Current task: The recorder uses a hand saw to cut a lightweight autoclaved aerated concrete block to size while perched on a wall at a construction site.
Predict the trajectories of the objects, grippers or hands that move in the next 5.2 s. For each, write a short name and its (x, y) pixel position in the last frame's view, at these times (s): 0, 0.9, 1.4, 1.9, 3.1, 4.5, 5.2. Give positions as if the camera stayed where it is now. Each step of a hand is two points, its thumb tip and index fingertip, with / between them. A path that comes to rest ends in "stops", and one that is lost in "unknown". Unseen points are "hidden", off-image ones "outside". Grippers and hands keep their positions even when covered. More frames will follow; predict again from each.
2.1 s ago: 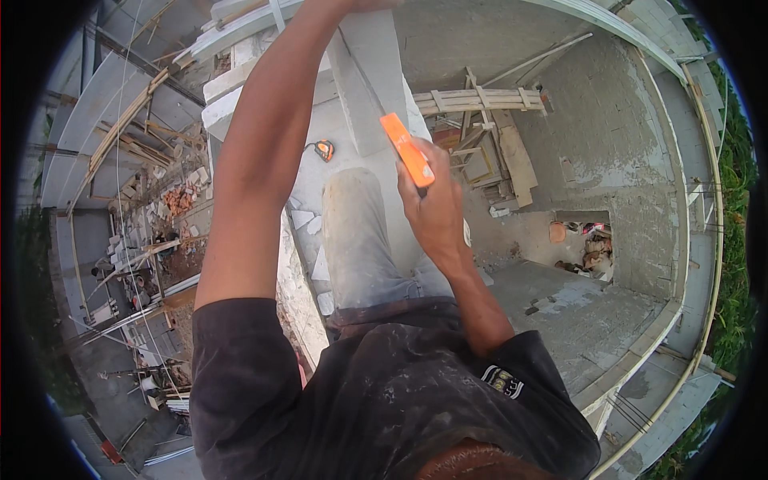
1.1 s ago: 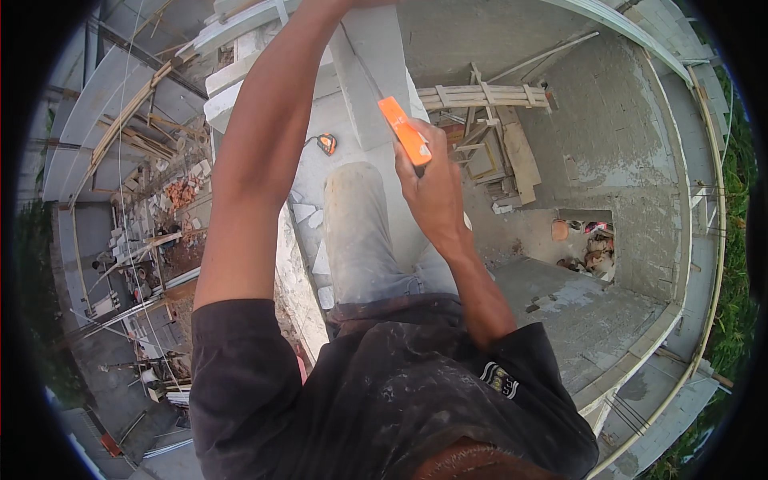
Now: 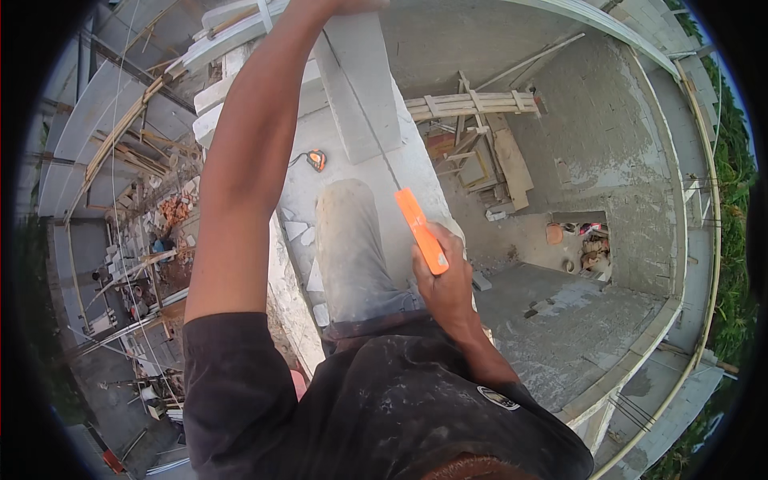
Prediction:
hand saw with orange handle: (404, 197) (380, 110) (384, 105) (378, 112) (395, 106) (437, 187) (379, 106)
grey aerated concrete block: (358, 82) (370, 83) (386, 70) (374, 51) (387, 71) (372, 40) (366, 79)
left hand: outside (397, 7)/(373, 0) (414, 9)/outside (421, 11)/outside (432, 23)/outside (415, 4)/outside (398, 7)/outside
right hand: (412, 250)/(429, 223) (392, 154)/(410, 126) (391, 132)/(405, 105) (403, 146)/(420, 114) (420, 133)/(435, 106) (480, 257)/(495, 219) (399, 155)/(415, 116)

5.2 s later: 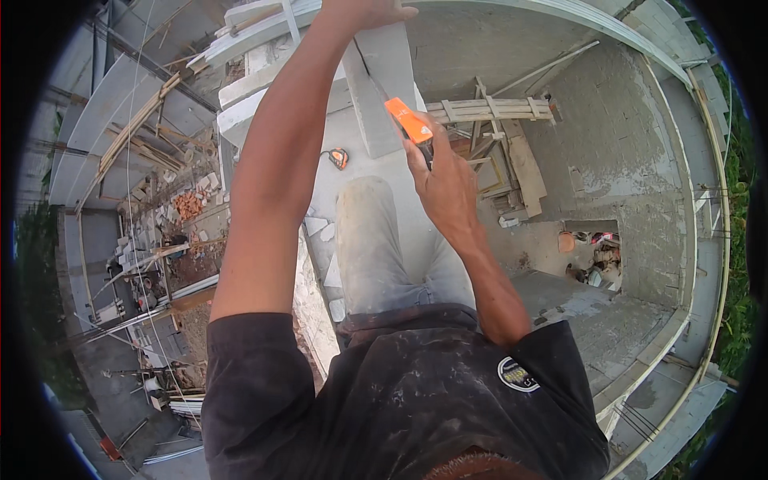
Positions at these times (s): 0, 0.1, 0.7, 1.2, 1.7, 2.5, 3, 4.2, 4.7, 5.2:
hand saw with orange handle: (395, 108) (417, 166) (452, 230) (450, 236) (438, 225) (399, 110) (394, 113) (424, 197) (410, 186) (376, 106)
grey aerated concrete block: (380, 82) (375, 85) (373, 81) (372, 77) (374, 75) (387, 70) (385, 74) (367, 79) (365, 82) (371, 78)
left hand: (411, 12)/outside (400, 0)/outside outside outside outside (410, 8)/outside (407, 10)/outside outside (370, 3)/outside outside
right hand: (414, 156)/(430, 118) (434, 223)/(452, 190) (462, 285)/(484, 257) (465, 303)/(481, 279) (455, 290)/(466, 262) (410, 151)/(423, 121) (399, 157)/(413, 123) (439, 253)/(451, 224) (414, 259)/(432, 218) (360, 154)/(380, 116)

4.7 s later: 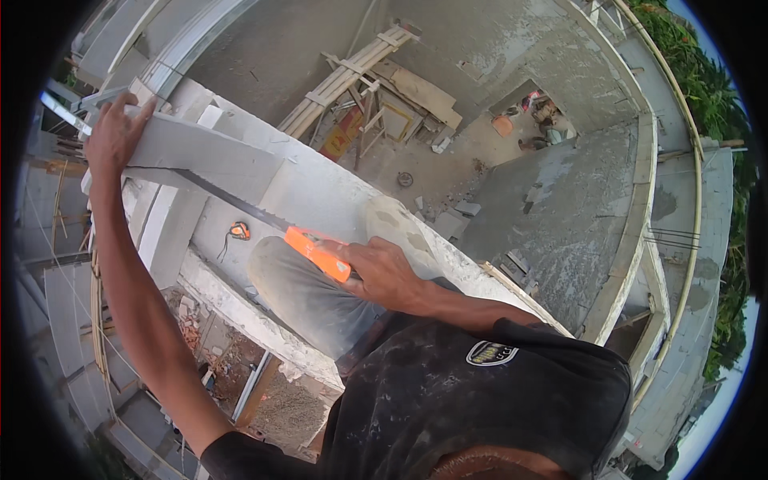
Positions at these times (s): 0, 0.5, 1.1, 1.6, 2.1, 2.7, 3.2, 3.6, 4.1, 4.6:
hand saw with orange handle: (286, 228) (210, 188) (280, 226) (272, 217) (270, 214) (293, 230) (288, 228) (291, 221) (305, 216) (310, 212)
left hand: (152, 102)/(130, 105) (147, 99)/(127, 100) (146, 101)/(126, 94) (152, 103)/(128, 97) (149, 109)/(129, 97) (147, 103)/(126, 93) (139, 105)/(124, 95) (166, 95)/(135, 96) (167, 84)/(134, 82) (179, 92)/(145, 86)
right hand: (338, 283)/(322, 242) (229, 236)/(221, 191) (321, 296)/(311, 260) (315, 286)/(304, 249) (310, 285)/(301, 251) (339, 302)/(328, 265) (332, 297)/(322, 256) (335, 263)/(327, 230) (347, 250)/(339, 221) (354, 250)/(344, 221)

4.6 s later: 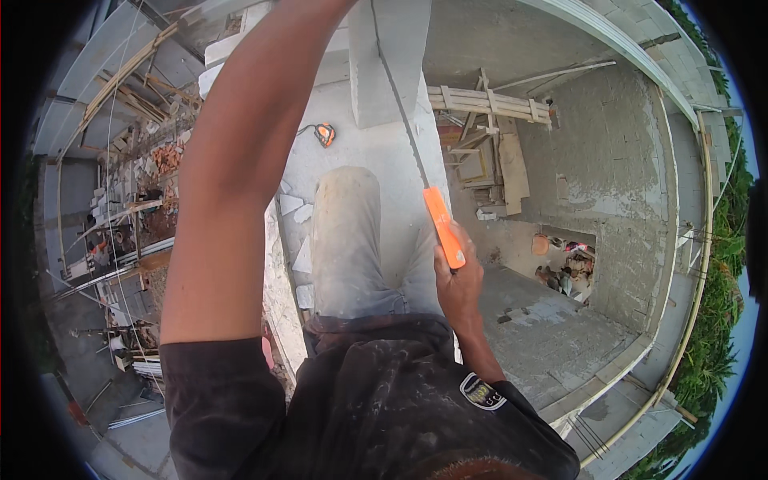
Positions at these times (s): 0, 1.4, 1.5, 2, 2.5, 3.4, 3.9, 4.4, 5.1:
hand saw with orange handle: (430, 192) (410, 107) (417, 182) (379, 98) (396, 140) (392, 93) (396, 100) (386, 95) (409, 197)
grey aerated concrete block: (388, 55) (395, 56) (385, 58) (390, 46) (393, 55) (404, 59) (408, 61) (399, 58) (397, 50)
left hand: outside (447, 8)/outside outside outside outside outside outside outside outside
right hand: (432, 251)/(450, 225) (410, 142)/(427, 119) (420, 232)/(433, 206) (375, 137)/(395, 109) (385, 195)/(407, 163) (385, 135)/(401, 107) (383, 141)/(401, 114) (377, 140)/(396, 107) (400, 267)/(423, 237)

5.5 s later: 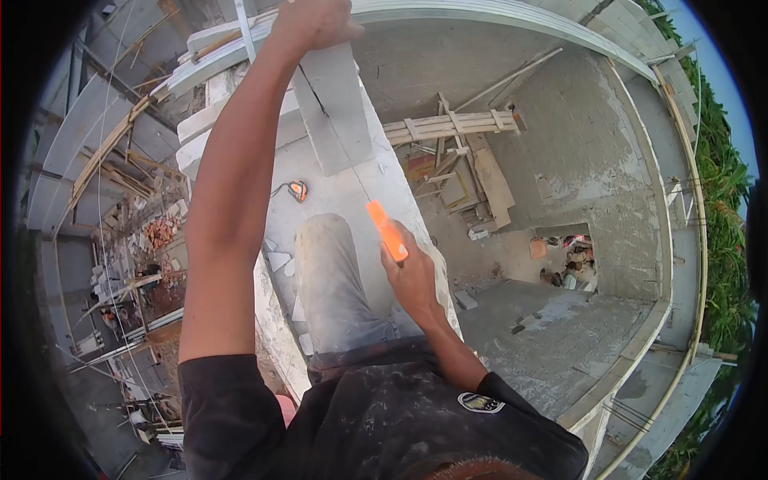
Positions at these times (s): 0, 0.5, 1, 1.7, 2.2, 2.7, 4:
hand saw with orange handle: (373, 206) (382, 223) (391, 237) (367, 180) (365, 175) (368, 188) (397, 246)
left hand: (356, 30)/(332, 14) (352, 19)/(333, 7) (349, 18)/(329, 4) (354, 20)/(338, 11) (357, 19)/(336, 8) (352, 19)/(334, 10) (345, 13)/(324, 2)
right hand: (383, 241)/(391, 215) (398, 263)/(404, 238) (407, 283)/(414, 259) (377, 216)/(388, 190) (378, 210)/(388, 186) (380, 225)/(390, 201) (407, 282)/(416, 260)

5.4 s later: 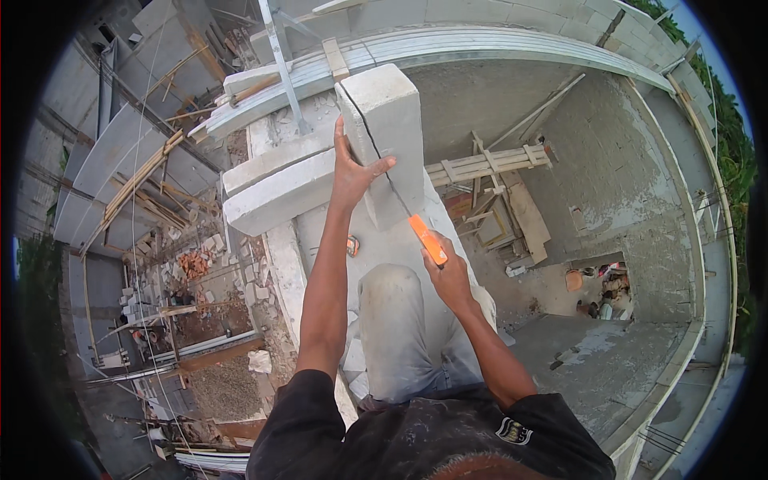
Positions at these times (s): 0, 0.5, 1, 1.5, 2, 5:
hand saw with orange handle: (414, 221) (424, 235) (418, 149) (371, 103) (362, 98) (378, 143)
grey aerated concrete block: (384, 142) (406, 149) (375, 62) (343, 56) (325, 26) (337, 71)
left hand: (400, 164)/(347, 118) (410, 183)/(371, 133) (387, 56)/outside (336, 26)/outside outside outside
right hand: (426, 254)/(434, 233) (432, 267)/(439, 249) (434, 200)/(448, 164) (387, 134)/(398, 106) (374, 131)/(386, 103) (398, 194)/(408, 165)

